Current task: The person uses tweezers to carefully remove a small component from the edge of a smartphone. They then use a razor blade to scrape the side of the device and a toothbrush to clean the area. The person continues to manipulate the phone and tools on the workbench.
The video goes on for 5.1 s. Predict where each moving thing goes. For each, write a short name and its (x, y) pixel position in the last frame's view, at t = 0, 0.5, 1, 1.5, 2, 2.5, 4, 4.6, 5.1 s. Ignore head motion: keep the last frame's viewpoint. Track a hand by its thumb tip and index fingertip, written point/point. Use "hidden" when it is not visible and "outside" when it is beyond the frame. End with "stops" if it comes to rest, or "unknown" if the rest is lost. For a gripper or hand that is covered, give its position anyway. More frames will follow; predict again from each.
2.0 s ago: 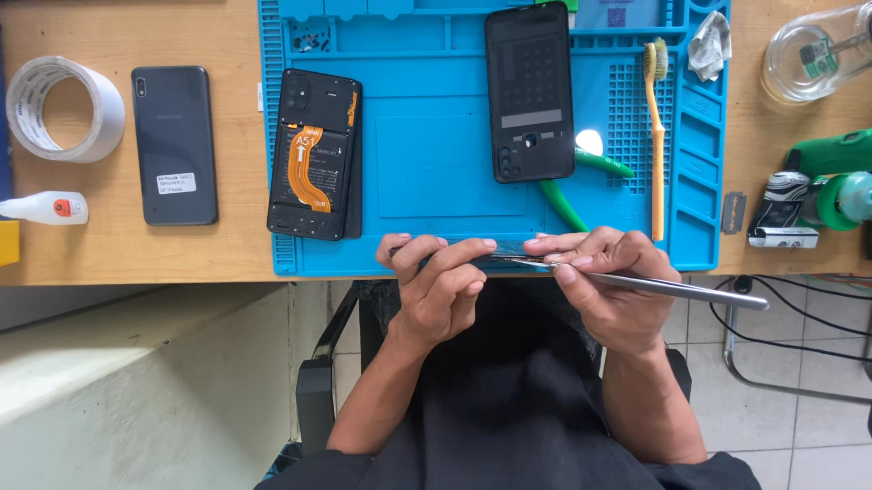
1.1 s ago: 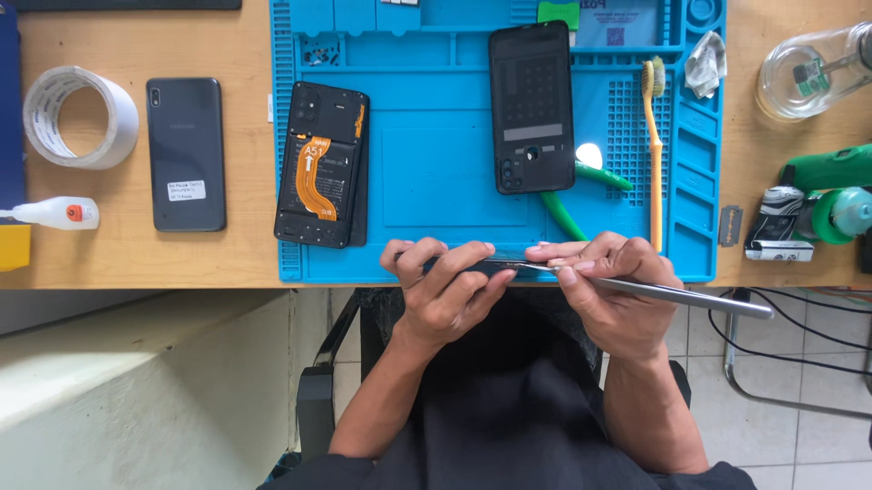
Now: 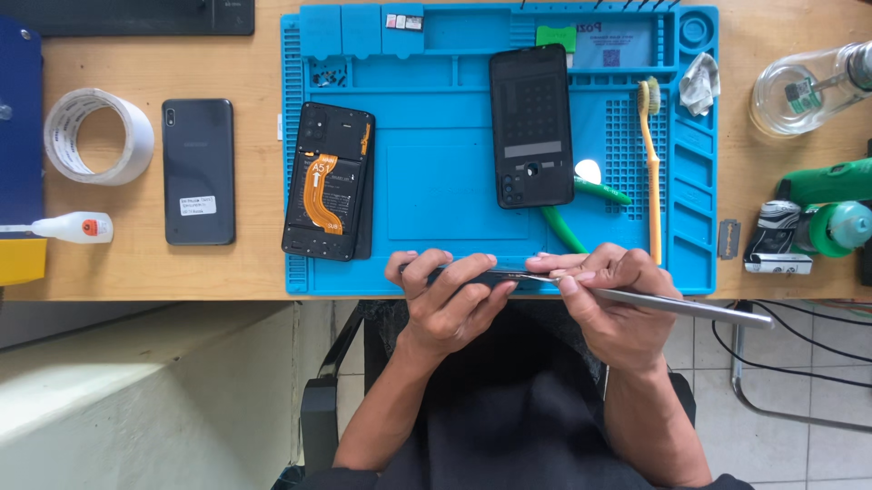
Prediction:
long metal tweezers: (646, 301) (652, 301) (654, 299) (662, 349) (600, 360) (601, 355) (613, 352) (605, 348) (614, 346)
left hand: (511, 281)/(483, 300) (511, 282)/(484, 301) (510, 281)/(483, 300) (508, 282)/(482, 303) (511, 284)/(487, 302) (510, 281)/(488, 300) (506, 302)/(513, 302) (499, 294)/(510, 294) (480, 317)/(478, 315)
right hand: (558, 280)/(578, 288) (557, 279)/(580, 285) (558, 277)/(579, 283) (583, 315)/(597, 318) (533, 312)/(551, 327) (527, 297)/(542, 312) (524, 316)/(541, 325) (526, 312)/(538, 318) (540, 295)/(555, 312)

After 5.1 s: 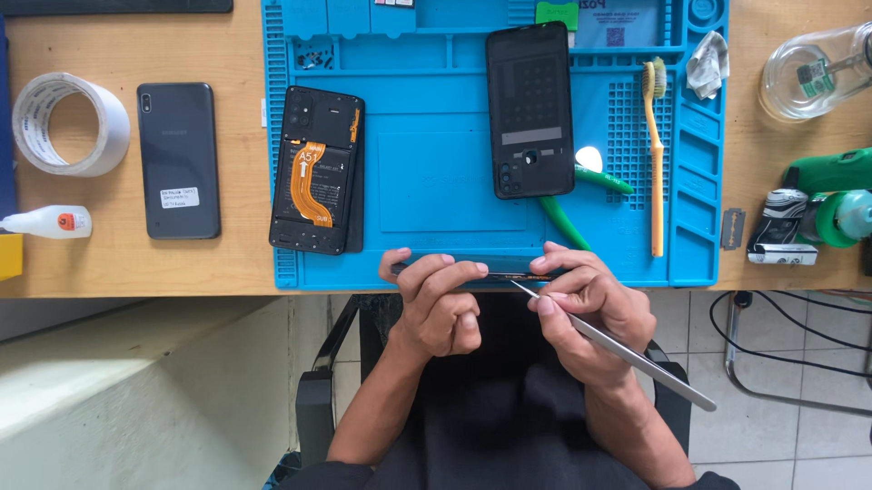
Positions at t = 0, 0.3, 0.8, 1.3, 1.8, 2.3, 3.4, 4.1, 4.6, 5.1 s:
left hand: (474, 315)/(472, 311) (497, 306)/(482, 300) (501, 278)/(479, 302) stops

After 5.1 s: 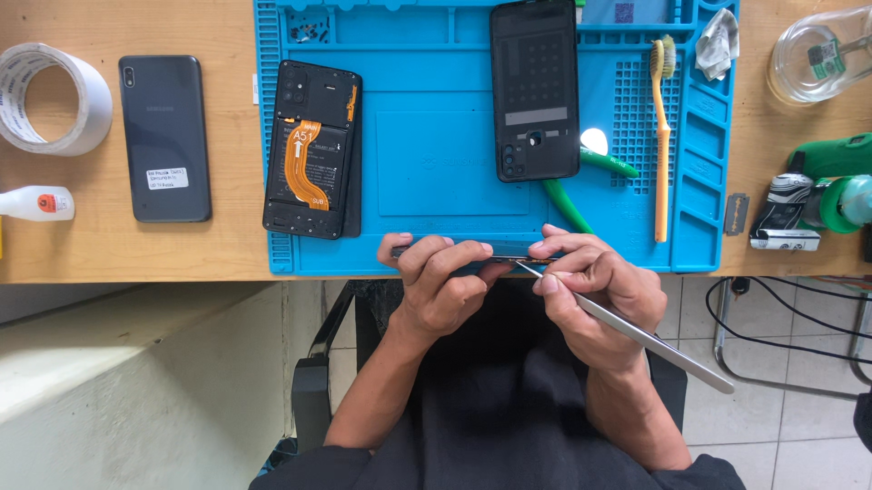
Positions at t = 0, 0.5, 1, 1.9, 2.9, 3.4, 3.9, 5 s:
long metal tweezers: (624, 327) (626, 327) (625, 326) (624, 328) (626, 328) (666, 313) (651, 302) (600, 299)
left hand: (509, 262)/(484, 288) (508, 262)/(483, 289) (507, 263)/(482, 289) (510, 264)/(482, 290) (510, 263)/(484, 291) (507, 267)/(508, 276) (509, 260)/(515, 269) (494, 262)/(464, 239)
right hand: (539, 271)/(554, 291) (537, 271)/(555, 292) (539, 270)/(557, 290) (538, 268)/(554, 291) (540, 272)/(555, 292) (601, 265)/(615, 277) (604, 245)/(619, 245) (537, 262)/(556, 243)

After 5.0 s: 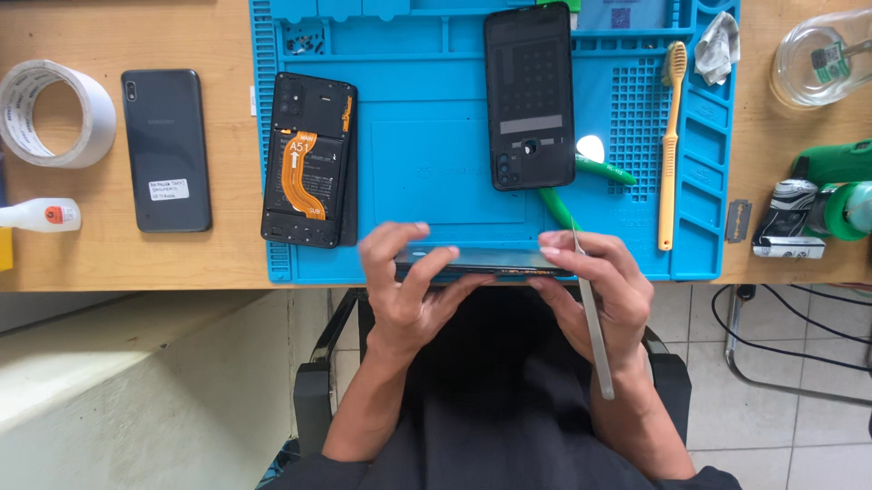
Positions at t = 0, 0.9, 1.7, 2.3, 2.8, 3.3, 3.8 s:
black smartphone with exposed side edge: (484, 263) (520, 373) (524, 368) (521, 367) (519, 365) (515, 353) (513, 345)
long metal tweezers: (591, 310) (691, 387) (645, 449) (641, 448) (643, 448) (647, 445) (664, 443)
left hand: (487, 272)/(455, 250) (545, 450)/(494, 282) (558, 455)/(496, 287) (555, 451)/(491, 288) (555, 447)/(492, 286) (555, 439)/(482, 281) (553, 436)/(471, 277)
right hand: (529, 273)/(547, 254) (780, 436)/(678, 357) (591, 429)/(575, 409) (579, 427)/(567, 410) (581, 427)/(566, 408) (582, 421)/(565, 401) (614, 408)/(590, 386)

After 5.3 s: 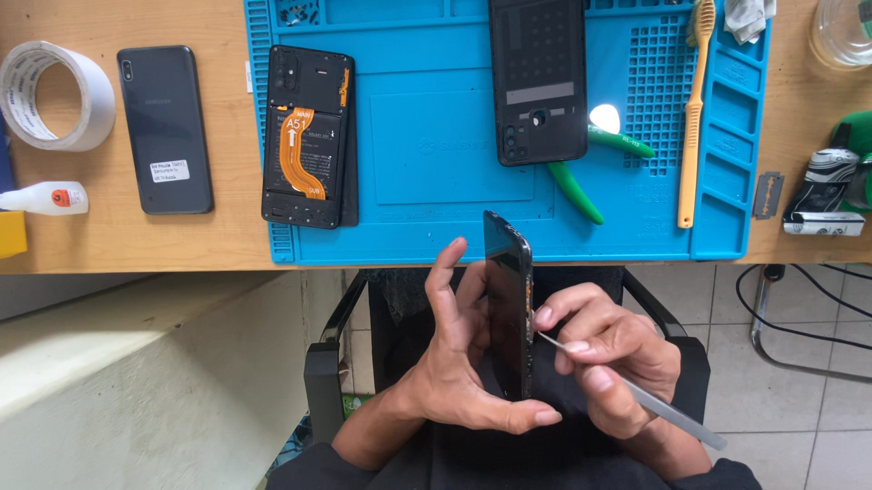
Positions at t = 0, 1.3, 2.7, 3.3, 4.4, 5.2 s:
long metal tweezers: (634, 391) (621, 388) (636, 353) (628, 392) stops
right hand: (593, 372)/(570, 355) (578, 365)/(563, 354) (566, 324)/(584, 301) (582, 368)/(583, 352) stops

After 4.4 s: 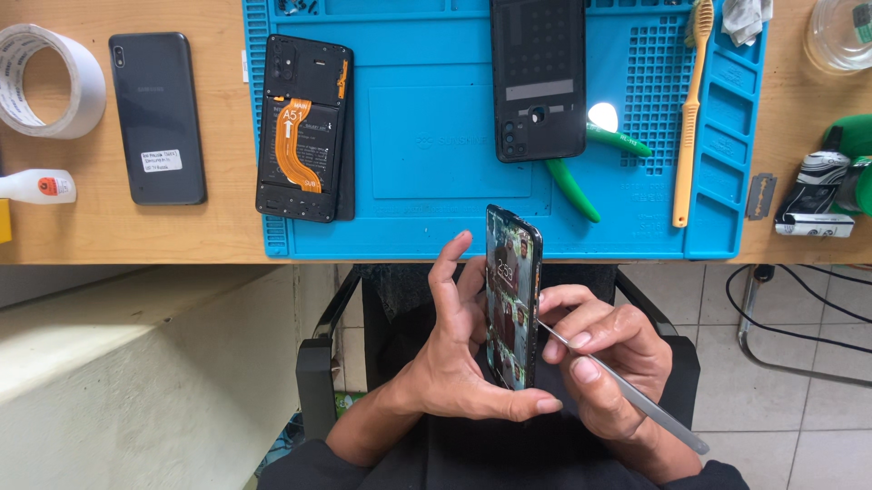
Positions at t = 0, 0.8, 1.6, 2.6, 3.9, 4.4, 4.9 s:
black smartphone with exposed side edge: (514, 302) (512, 303) (502, 294) (512, 225) (503, 220) stops
long metal tweezers: (624, 387) (622, 386) (610, 387) (605, 349) (587, 333) stops
left hand: (550, 403)/(471, 234) (546, 405)/(470, 231) (523, 389)/(488, 238) (446, 240)/(533, 217) (483, 236)/(517, 224) stops
right hand: (580, 364)/(578, 350) (579, 363)/(577, 350) (558, 358)/(566, 333) (552, 293)/(577, 296) (539, 268)/(549, 274) stops

